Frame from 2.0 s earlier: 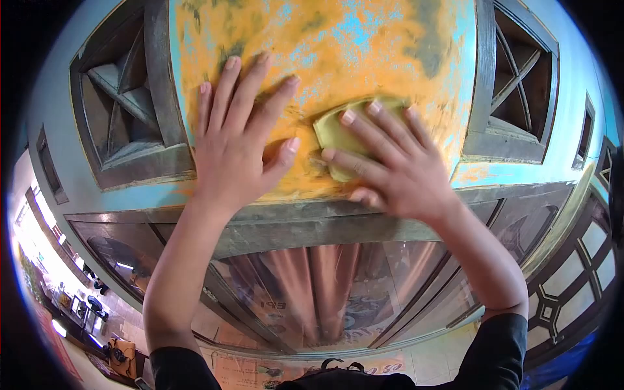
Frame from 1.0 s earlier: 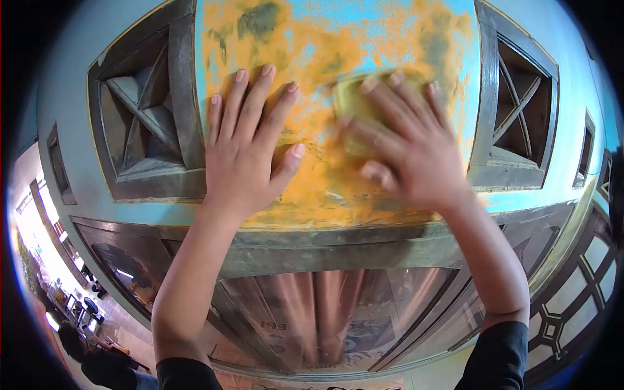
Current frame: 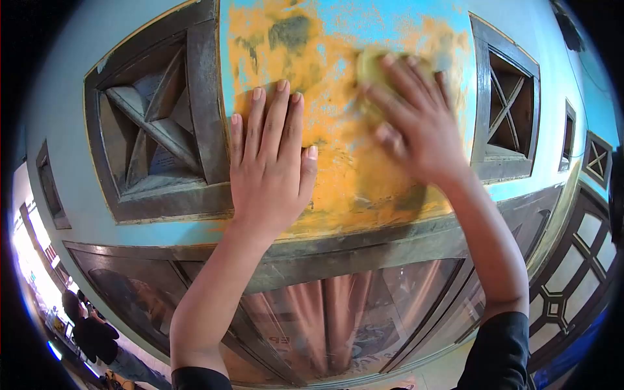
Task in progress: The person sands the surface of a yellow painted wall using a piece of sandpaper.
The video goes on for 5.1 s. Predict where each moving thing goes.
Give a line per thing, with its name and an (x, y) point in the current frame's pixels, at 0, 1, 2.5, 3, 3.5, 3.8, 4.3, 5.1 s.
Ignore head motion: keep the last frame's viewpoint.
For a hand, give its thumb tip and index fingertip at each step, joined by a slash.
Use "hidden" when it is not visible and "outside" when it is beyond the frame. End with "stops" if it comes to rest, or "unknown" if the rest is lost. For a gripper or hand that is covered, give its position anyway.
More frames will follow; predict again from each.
yellow-green sandpaper: (398, 86) (422, 77) (411, 160) (435, 99) (373, 167) (392, 161) (392, 199) (391, 204)
left hand: (304, 148)/(293, 97) (308, 149)/(298, 96) (309, 151)/(301, 98) (309, 151)/(300, 98) (307, 163)/(299, 114) (312, 195)/(298, 147) unknown
right hand: (374, 127)/(365, 83) (399, 116)/(394, 71) (389, 197)/(380, 162) (399, 138)/(400, 98) (354, 218)/(340, 181) (364, 203)/(356, 166) (366, 242)/(359, 204) (359, 243)/(358, 207)

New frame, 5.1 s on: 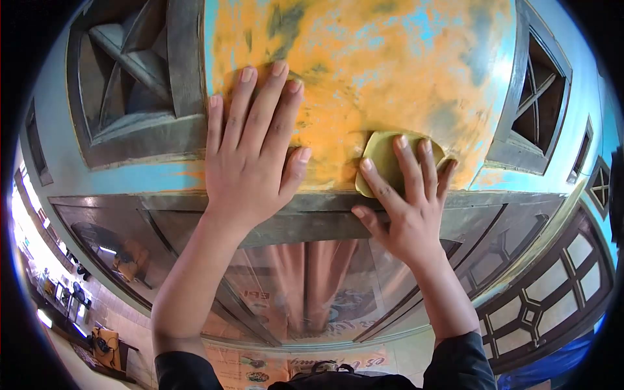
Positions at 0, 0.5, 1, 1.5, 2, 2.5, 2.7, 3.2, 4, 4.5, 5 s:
yellow-green sandpaper: (400, 166) (388, 143) (404, 154) (402, 155) (394, 152) (454, 90) (419, 102) (446, 23) (468, 13) (481, 13) (417, 73)
right hand: (353, 207)/(359, 163) (343, 196)/(348, 148) (359, 201)/(368, 151) (364, 205)/(363, 158) (356, 201)/(363, 137) (410, 135)/(414, 80) (377, 165)/(373, 101) (411, 65)/(402, 9) (425, 52)/(426, 0) (434, 40)/outside (385, 131)/(376, 70)

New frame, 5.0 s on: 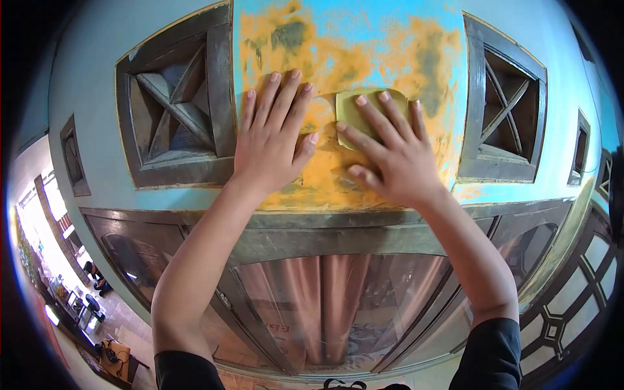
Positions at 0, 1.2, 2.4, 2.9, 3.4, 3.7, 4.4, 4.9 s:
yellow-green sandpaper: (372, 120) (415, 195) (411, 193) (361, 192) (343, 168) (343, 177) (340, 180) (282, 37)
right hand: (356, 164)/(343, 124) (378, 223)/(386, 196) (374, 225)/(382, 194) (345, 233)/(336, 197) (381, 194)/(381, 182) (376, 193)/(387, 180) (378, 191)/(384, 179) (421, 111)/(426, 86)

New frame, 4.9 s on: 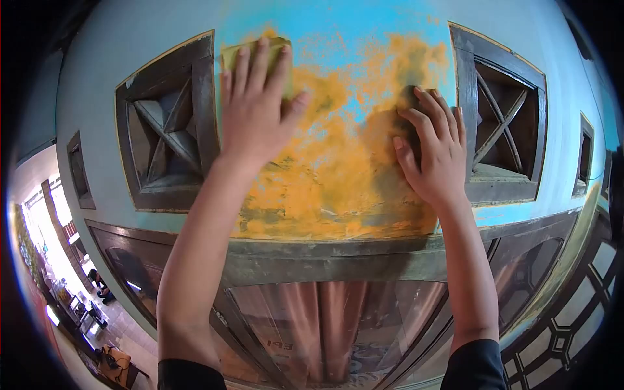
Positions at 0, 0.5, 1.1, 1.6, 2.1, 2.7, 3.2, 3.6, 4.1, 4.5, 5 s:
yellow-green sandpaper: (256, 70) (292, 77) (369, 144) (359, 81) (338, 35) (301, 40) (342, 114) (350, 142) (353, 152) (298, 78) (324, 71)
left hand: (305, 94)/(287, 49) (344, 113)/(333, 57) (392, 208)/(406, 150) (386, 128)/(390, 71) (371, 79)/(370, 29) (357, 69)/(338, 19) (362, 146)/(368, 96) (370, 209)/(387, 155) (372, 218)/(388, 160) (338, 121)/(332, 64) (370, 121)/(364, 62)
right hand: (404, 137)/(407, 111) (407, 139)/(407, 105) (414, 99)/(414, 65) (409, 105)/(416, 70) (412, 103)/(418, 71) (407, 109)/(403, 78) (410, 105)/(404, 80) (412, 104)/(403, 80) (415, 105)/(404, 82) (416, 105)/(403, 83) (422, 109)/(411, 86)

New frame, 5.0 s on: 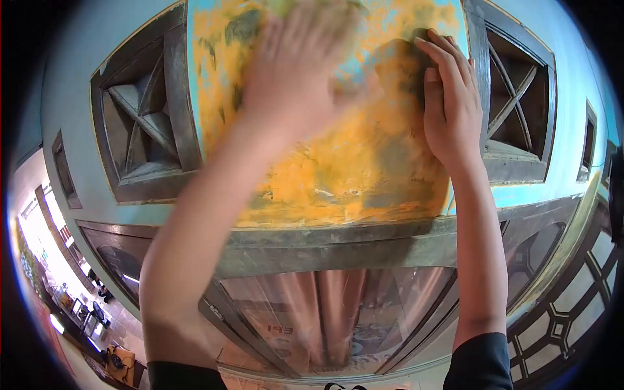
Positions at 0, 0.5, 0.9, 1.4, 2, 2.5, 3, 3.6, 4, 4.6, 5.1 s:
yellow-green sandpaper: (314, 24) outside outside outside (385, 34) (341, 134) (273, 121) (310, 152) (376, 105) (371, 206) (415, 201)
left hand: (373, 82)/(364, 14) (365, 13)/outside outside outside (400, 86)/(408, 25) (358, 193)/(376, 130) (318, 175)/(313, 117) (310, 217)/(323, 194) (263, 229)/(247, 187) (265, 242)/(247, 207) (265, 248)/(251, 214)
right hand: (434, 70)/(421, 43) (429, 73)/(422, 41) (440, 74)/(441, 32) (437, 73)/(440, 33) (434, 74)/(436, 35) (434, 74)/(434, 37) (422, 80)/(422, 47) (304, 219)/(282, 166) (342, 148)/(355, 96) (335, 246)/(353, 206) (367, 225)/(399, 190)

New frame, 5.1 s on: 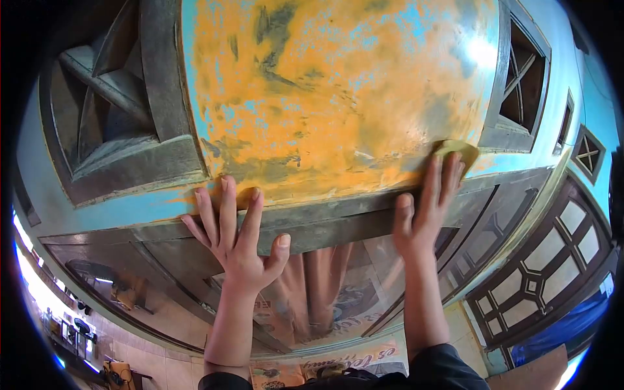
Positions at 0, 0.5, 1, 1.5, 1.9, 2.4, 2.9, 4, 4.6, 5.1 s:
yellow-green sandpaper: (452, 166) (448, 175) (451, 168) (436, 183) (447, 178) (414, 177) (420, 171) (429, 167) (428, 157) (418, 151)
left hand: (282, 232)/(257, 190) (280, 233)/(252, 195) (280, 227)/(252, 193) (282, 230)/(252, 197) (283, 236)/(252, 199) (285, 239)/(254, 200) (282, 237)/(261, 204) (312, 222)/(302, 199) (312, 226)/(295, 201) (310, 227)/(299, 205)
right hand: (400, 191)/(433, 153) (412, 206)/(433, 170) (412, 206)/(425, 169) (396, 212)/(419, 175) (403, 205)/(426, 172) (381, 216)/(391, 180) (379, 213)/(395, 175) (381, 200)/(398, 167) (392, 202)/(394, 165) (380, 196)/(385, 158)

